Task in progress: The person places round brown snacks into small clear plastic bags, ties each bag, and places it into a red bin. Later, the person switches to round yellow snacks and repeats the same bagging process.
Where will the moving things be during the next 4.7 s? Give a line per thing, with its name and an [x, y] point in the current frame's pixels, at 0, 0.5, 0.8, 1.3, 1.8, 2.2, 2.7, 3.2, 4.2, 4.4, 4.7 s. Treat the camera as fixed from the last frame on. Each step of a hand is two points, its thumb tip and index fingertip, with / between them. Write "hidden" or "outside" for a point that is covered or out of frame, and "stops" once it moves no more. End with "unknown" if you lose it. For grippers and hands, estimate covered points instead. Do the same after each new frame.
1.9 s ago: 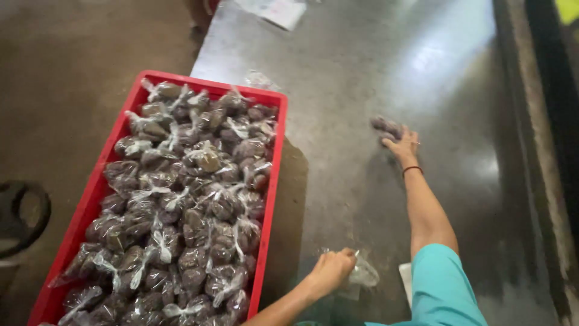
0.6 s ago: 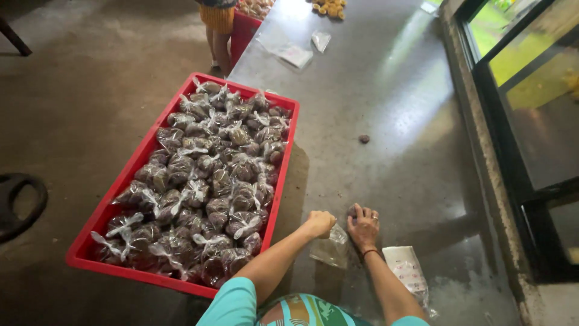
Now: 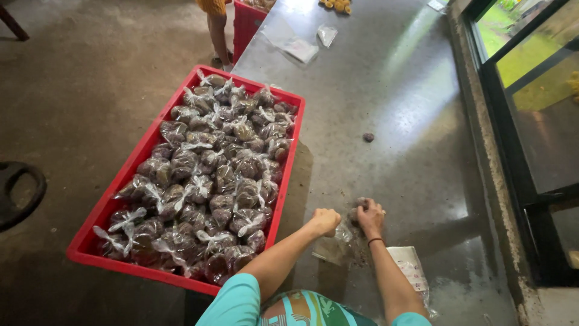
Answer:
handful of round brown snacks: [361, 206] [357, 209] [365, 213] [360, 245] [361, 243] [362, 239] [361, 230] [353, 228] [372, 235] [381, 252] [386, 256]
small clear plastic bag: [343, 232] [348, 234] [347, 235] [354, 231] [355, 239] [359, 241] [362, 221] [359, 217] [375, 233] [383, 249] [390, 253]
left hand: [327, 228]/[331, 225] [333, 230]/[336, 225] [332, 230]/[336, 227] [349, 234]/[354, 227] [352, 244]/[357, 234] [365, 240]/[363, 222] [356, 214]/[368, 199] [354, 214]/[365, 194] [379, 227]/[378, 229] [387, 239]/[388, 239] [393, 236]/[401, 231]
right hand: [359, 202]/[366, 195] [346, 213]/[358, 199] [360, 211]/[363, 203] [359, 226]/[355, 221] [375, 225]/[358, 227] [364, 232]/[361, 224] [364, 235]/[363, 223] [371, 221]/[363, 223] [384, 239]/[382, 231] [398, 234]/[393, 228] [403, 233]/[398, 227]

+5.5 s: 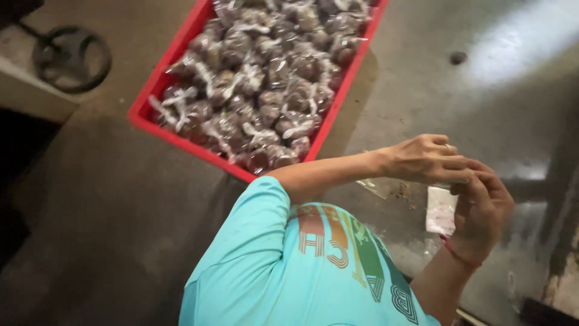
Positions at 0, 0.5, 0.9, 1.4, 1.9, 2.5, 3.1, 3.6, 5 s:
handful of round brown snacks: [415, 186] [402, 168] [258, 125] [238, 113] hidden hidden hidden hidden hidden
small clear plastic bag: [416, 184] [402, 166] [259, 124] [238, 111] hidden hidden hidden hidden hidden
small clear plastic bag: [374, 187] [374, 187] [374, 187] [348, 143] [148, 189] outside outside outside outside
left hand: [460, 174]/[466, 171] [402, 147]/[402, 141] [241, 109]/[244, 107] [246, 115]/[232, 99] [196, 169]/[205, 147] [42, 188]/[53, 188] [30, 96]/[38, 96] [149, 5]/[151, 9] outside
right hand: [472, 175]/[467, 167] [405, 151]/[402, 144] [304, 149]/[309, 134] [353, 149]/[352, 150] [227, 169]/[221, 169] [167, 98]/[183, 76] outside [174, 4]/outside [273, 10]/[268, 12]

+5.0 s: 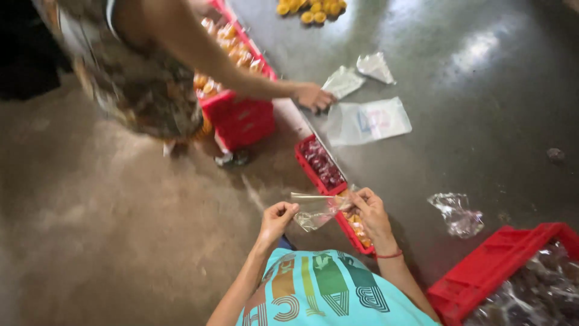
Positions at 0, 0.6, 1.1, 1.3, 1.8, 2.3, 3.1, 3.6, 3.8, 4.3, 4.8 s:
small clear plastic bag: [318, 210] [319, 167] [277, 132] [273, 120] [309, 91] [303, 73] [323, 65] [358, 81] [374, 75] [372, 48] [386, 30]
handful of round yellow snacks: hidden hidden [381, 54] [381, 54] [381, 54] [402, 27] [351, 68] [358, 91] [379, 75] [384, 44] [379, 36]
left hand: [297, 206]/[297, 212] [287, 171]/[288, 171] [272, 120]/[271, 113] [262, 109]/[260, 97] [313, 80]/[310, 63] [292, 77]/[304, 69] [322, 80]/[326, 54] [345, 93]/[360, 67] [368, 85]/[378, 61] [383, 51]/[398, 38] [382, 27]/[402, 5]
right hand: [354, 195]/[352, 199] [354, 151]/[361, 141] [277, 122]/[279, 122] [285, 109]/[286, 110] [322, 80]/[323, 81] [384, 33]/[408, 6] [362, 62]/[348, 57] [364, 91]/[364, 82] [370, 86]/[383, 69] [399, 48]/[403, 28] [392, 58]/[393, 35]

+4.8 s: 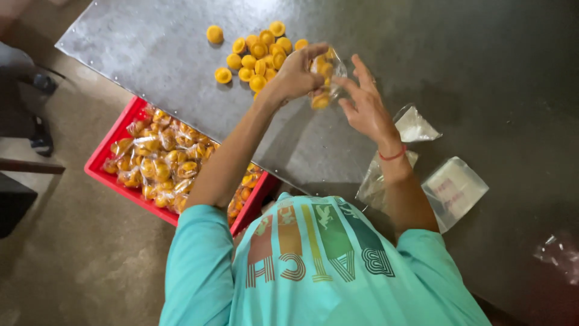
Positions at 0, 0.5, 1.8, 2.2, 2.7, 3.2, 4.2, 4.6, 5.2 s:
small clear plastic bag: [326, 79] [325, 100] [326, 154] [318, 154] [321, 159] [270, 134] hidden hidden hidden
handful of round yellow snacks: [321, 87] [325, 114] [328, 159] [318, 158] [322, 161] [272, 135] hidden hidden hidden
small clear plastic bag: hidden hidden hidden hidden hidden hidden [410, 177] [409, 174] [358, 157]
left hand: [322, 80]/[330, 47] [313, 86]/[307, 79] [319, 153]/[319, 151] [319, 138]/[321, 132] [319, 145]/[318, 146] [252, 126]/[255, 127] [334, 138]/[336, 130] [334, 144]/[336, 135] [353, 141]/[355, 136]
right hand: [345, 104]/[336, 82] [343, 88]/[344, 92] [324, 136]/[321, 135] [324, 139]/[318, 134] [326, 145]/[321, 142] [318, 153]/[315, 141] [430, 164]/[452, 161] [426, 157]/[435, 153] [359, 138]/[362, 122]

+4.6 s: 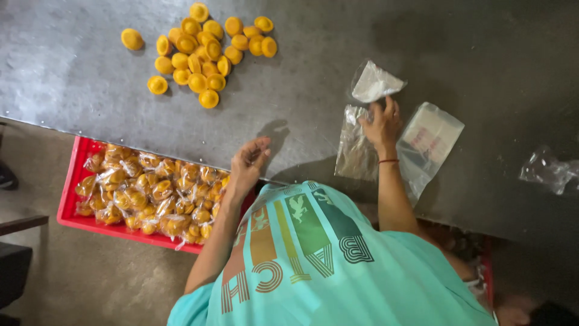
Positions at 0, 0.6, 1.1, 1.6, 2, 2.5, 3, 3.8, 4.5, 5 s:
small clear plastic bag: [356, 140] [293, 159] [281, 164] [280, 163] [279, 162] [266, 153] [260, 152] [231, 165] [240, 138] [231, 124]
handful of round yellow snacks: hidden [243, 34] [243, 34] [243, 34] [243, 34] [243, 34] [243, 34] [236, 9] [265, 75] [262, 95]
left hand: [268, 152]/[266, 140] [281, 147]/[281, 140] [275, 154]/[276, 157] [275, 155]/[276, 156] [276, 157]/[276, 157] [261, 147]/[265, 153] [252, 161]/[252, 163] [224, 176]/[218, 164] [231, 149]/[222, 134] [231, 137]/[216, 120]
right hand: [367, 117]/[373, 110] [286, 141]/[281, 125] [279, 140]/[269, 126] [277, 144]/[266, 132] [277, 145]/[266, 134] [264, 159]/[265, 149] [271, 139]/[271, 139] [240, 31]/[229, 1] [265, 73]/[267, 57] [269, 87]/[263, 76]

